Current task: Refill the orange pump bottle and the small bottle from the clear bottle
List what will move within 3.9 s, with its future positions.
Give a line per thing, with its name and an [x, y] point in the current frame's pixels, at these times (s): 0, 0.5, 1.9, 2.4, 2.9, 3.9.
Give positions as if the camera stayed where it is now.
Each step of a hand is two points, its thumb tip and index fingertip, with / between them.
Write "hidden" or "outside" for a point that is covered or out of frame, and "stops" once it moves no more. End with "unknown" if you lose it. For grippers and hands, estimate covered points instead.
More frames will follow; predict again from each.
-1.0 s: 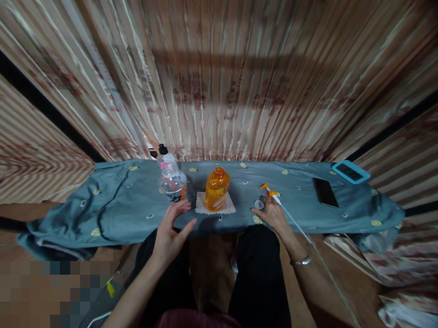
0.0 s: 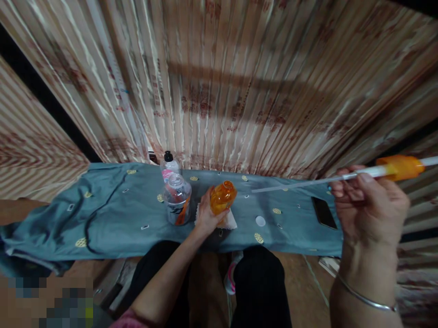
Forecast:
orange pump head with tube: [393, 169] [271, 157] [228, 179] stops
right hand: [358, 174]/[355, 171] [254, 169]/[256, 167] [222, 190]/[226, 183] [221, 191]/[227, 178] [222, 192]/[224, 179] [222, 187]/[225, 180]

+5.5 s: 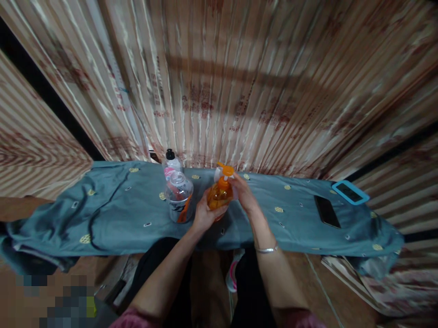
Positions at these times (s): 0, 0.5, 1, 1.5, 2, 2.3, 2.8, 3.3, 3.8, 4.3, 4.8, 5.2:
orange bottle: [220, 197] [222, 196] [225, 195] [232, 198] [233, 194] [233, 197] [226, 197] [233, 200] [229, 200] [230, 198] [260, 186] [261, 176]
orange pump head with tube: [225, 175] [228, 176] [231, 177] [244, 177] [246, 176] [243, 177] [242, 177] [243, 178] [237, 181] [238, 172] [269, 165] [273, 157]
white paper tissue: [218, 174] [223, 196] [218, 197] [244, 195] [249, 195] [243, 207] [237, 195] [240, 225] [230, 214] stops
right hand: [229, 174]/[224, 177] [213, 216]/[210, 197] [212, 211]/[213, 194] [232, 194]/[245, 179] [240, 201]/[249, 184] [229, 207]/[249, 197] [228, 202]/[248, 187] [244, 227]/[246, 217] [231, 197]/[226, 198] [236, 224]/[233, 199] unknown

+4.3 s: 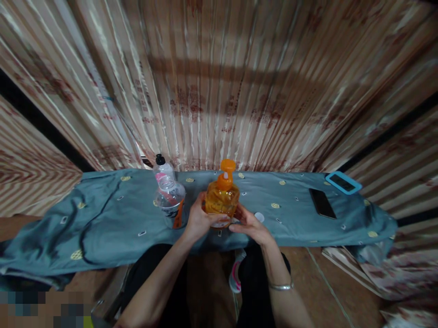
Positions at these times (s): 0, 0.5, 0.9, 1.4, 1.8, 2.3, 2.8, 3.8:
orange bottle: [222, 200] [252, 185] [254, 174] stops
orange pump head with tube: [227, 173] [259, 163] [264, 155] stops
small clear bottle with pink label: [164, 175] [164, 175] [164, 175] [164, 175] [164, 175] [164, 175] [204, 170] [221, 205]
black bottle cap: [160, 159] [160, 159] [160, 159] [160, 159] [160, 159] [160, 159] [212, 150] [226, 191]
left hand: [226, 215]/[213, 197] [255, 197]/[246, 185] [256, 183]/[249, 171] [257, 185]/[243, 169] [241, 202]/[225, 186] [220, 209]/[215, 200] [223, 217]/[226, 211] [224, 217]/[215, 196]

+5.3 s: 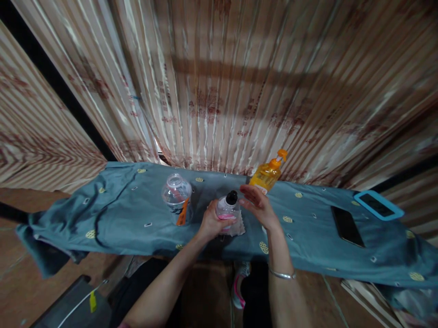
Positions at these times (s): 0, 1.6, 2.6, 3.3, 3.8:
large clear bottle with orange label: [178, 200] [178, 200] [178, 195] [223, 252] [271, 243]
small clear bottle with pink label: [227, 211] [227, 211] [230, 223] stops
black bottle cap: [231, 198] [247, 214] [250, 222] [250, 222] hidden
left hand: [234, 221]/[225, 205] [235, 224]/[223, 203] [189, 203]/[171, 185] [235, 283]/[225, 242] [235, 218]/[215, 186]
right hand: [236, 201]/[238, 189] [242, 213]/[245, 209] [226, 269]/[227, 252] [265, 285]/[235, 262] [300, 282]/[281, 261]

